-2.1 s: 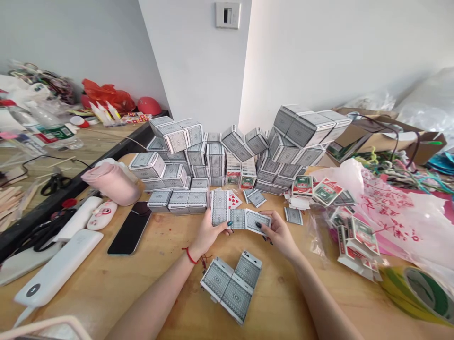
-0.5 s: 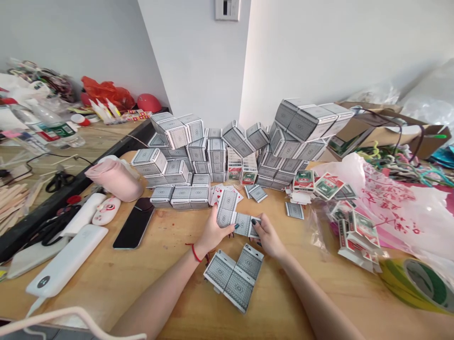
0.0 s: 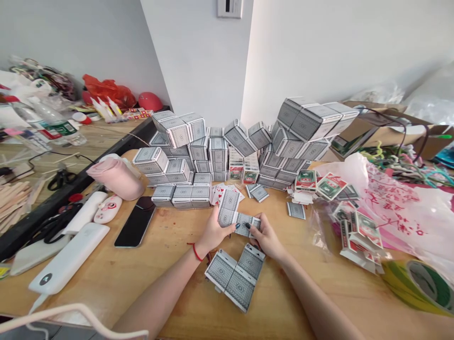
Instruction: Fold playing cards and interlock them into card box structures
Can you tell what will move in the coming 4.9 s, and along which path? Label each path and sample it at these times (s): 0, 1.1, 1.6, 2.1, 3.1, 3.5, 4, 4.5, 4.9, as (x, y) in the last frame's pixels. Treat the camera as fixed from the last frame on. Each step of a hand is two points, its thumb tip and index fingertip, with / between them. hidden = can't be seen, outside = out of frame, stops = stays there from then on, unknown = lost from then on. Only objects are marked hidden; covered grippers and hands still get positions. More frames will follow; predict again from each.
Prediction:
left hand: (236, 224)/(229, 203) (235, 221)/(226, 201) (236, 222)/(228, 201) (236, 223)/(227, 201) (222, 211)/(226, 201) (232, 218)/(227, 206) stops
right hand: (250, 223)/(255, 225) (253, 220)/(252, 223) (252, 223)/(250, 228) (253, 224)/(253, 229) (258, 215)/(257, 216) (254, 220)/(255, 227) (253, 222)/(254, 229) (253, 217)/(249, 219) (247, 221)/(246, 210)

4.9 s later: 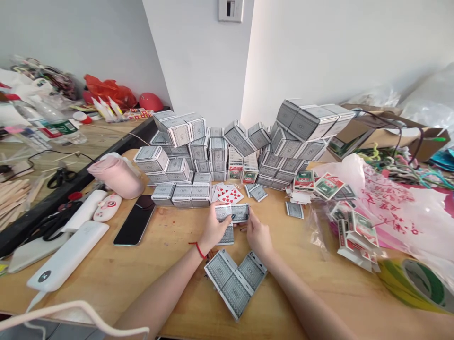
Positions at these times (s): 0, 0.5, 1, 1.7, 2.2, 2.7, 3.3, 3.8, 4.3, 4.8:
small interlocked playing card assembly: (229, 219) (231, 218) (230, 218) (229, 216) (228, 215) (235, 217) (231, 211) (239, 215) (226, 202) (226, 202)
red hearts playing card: (230, 195) (230, 195) (230, 195) (230, 195) (230, 195) (230, 195) (235, 195) (247, 192) (256, 205) (256, 205)
left hand: (232, 216)/(225, 206) (230, 216)/(224, 204) (233, 216)/(227, 206) (232, 213)/(224, 204) (230, 213)/(221, 206) (228, 215)/(231, 215) (231, 217)/(233, 211) (233, 218)/(233, 216) (225, 212)/(225, 209) (225, 212)/(225, 209)
right hand: (246, 220)/(246, 209) (251, 211)/(243, 208) (248, 212)/(241, 213) (244, 205)/(244, 210) (243, 199)/(240, 206) (253, 195)/(246, 199) (236, 199)/(240, 192) (253, 194)/(255, 197) (261, 211)/(263, 210) (260, 211)/(261, 211)

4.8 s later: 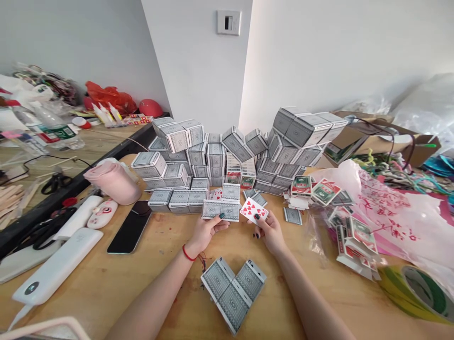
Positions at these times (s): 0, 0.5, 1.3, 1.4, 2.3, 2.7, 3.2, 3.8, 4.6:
small interlocked playing card assembly: (223, 208) (226, 208) (227, 213) (227, 212) (226, 218) (226, 219) (227, 219) (227, 219) (237, 225)
red hearts playing card: (254, 212) (252, 216) (253, 221) (253, 220) (250, 224) (249, 225) (250, 224) (249, 224) (257, 216)
left hand: (222, 218)/(222, 216) (224, 219)/(224, 215) (228, 223)/(227, 220) (227, 223)/(227, 218) (225, 224)/(217, 216) (225, 224)/(216, 217) (226, 224)/(218, 216) (226, 223)/(216, 216) (225, 226)/(228, 227)
right hand: (257, 217)/(259, 217) (255, 220)/(257, 219) (257, 223)/(260, 221) (258, 223)/(260, 222) (255, 225)/(258, 224) (252, 225)/(253, 223) (253, 224)/(253, 224) (251, 224)/(254, 224) (268, 212)/(256, 212)

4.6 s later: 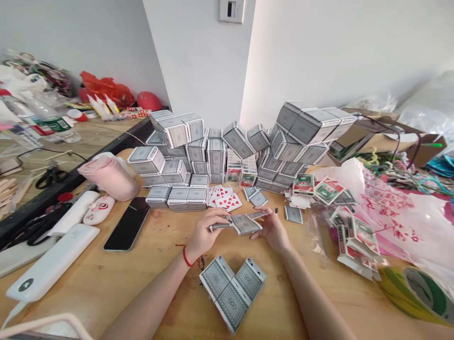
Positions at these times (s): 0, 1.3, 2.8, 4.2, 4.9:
small interlocked playing card assembly: (238, 224) (235, 231) (230, 231) (233, 232) (235, 232)
red hearts playing card: (258, 215) (253, 219) (252, 221) stops
left hand: (225, 225)/(228, 225) (228, 224)/(226, 215) (223, 223)/(221, 216) (227, 224)/(223, 215) (229, 223)/(221, 210)
right hand: (270, 211)/(257, 210) (255, 220)/(256, 219) (255, 222)/(256, 222) (248, 223)/(250, 227) (247, 221)/(250, 226)

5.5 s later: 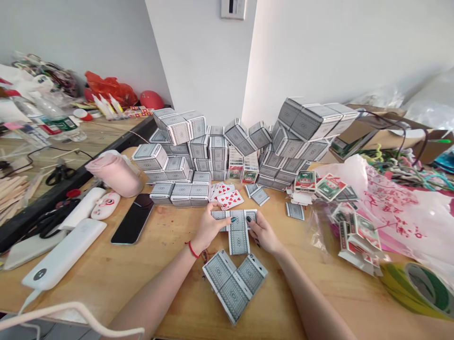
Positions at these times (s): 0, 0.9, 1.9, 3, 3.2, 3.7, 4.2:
small interlocked playing card assembly: (236, 229) (236, 228) (237, 228) (242, 219) (243, 215) (240, 209) (237, 208)
left hand: (231, 219)/(223, 207) (231, 219)/(224, 207) (232, 217)/(226, 207) (234, 236)/(240, 234) (237, 237)/(248, 238) (236, 227)/(232, 201) (237, 216)/(237, 211)
right hand: (248, 217)/(252, 223) (250, 217)/(255, 227) (250, 216)/(253, 228) (265, 213)/(252, 209) (262, 214)/(253, 203) (256, 212)/(252, 205) (250, 217)/(249, 207)

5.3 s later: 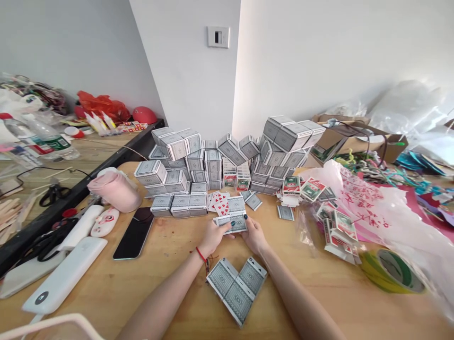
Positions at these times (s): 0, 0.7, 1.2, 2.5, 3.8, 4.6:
red hearts playing card: (223, 205) (223, 205) (223, 205) (256, 201) (256, 199) (250, 206)
left hand: (235, 224)/(235, 218) (234, 225)/(235, 219) (229, 227)/(230, 223) (224, 218)/(218, 205) (231, 218)/(227, 213) (233, 217)/(228, 205)
right hand: (247, 216)/(238, 221) (243, 219)/(246, 235) (249, 208)/(247, 211) (259, 208)/(259, 210) (258, 209)/(257, 211) (251, 215)/(250, 226)

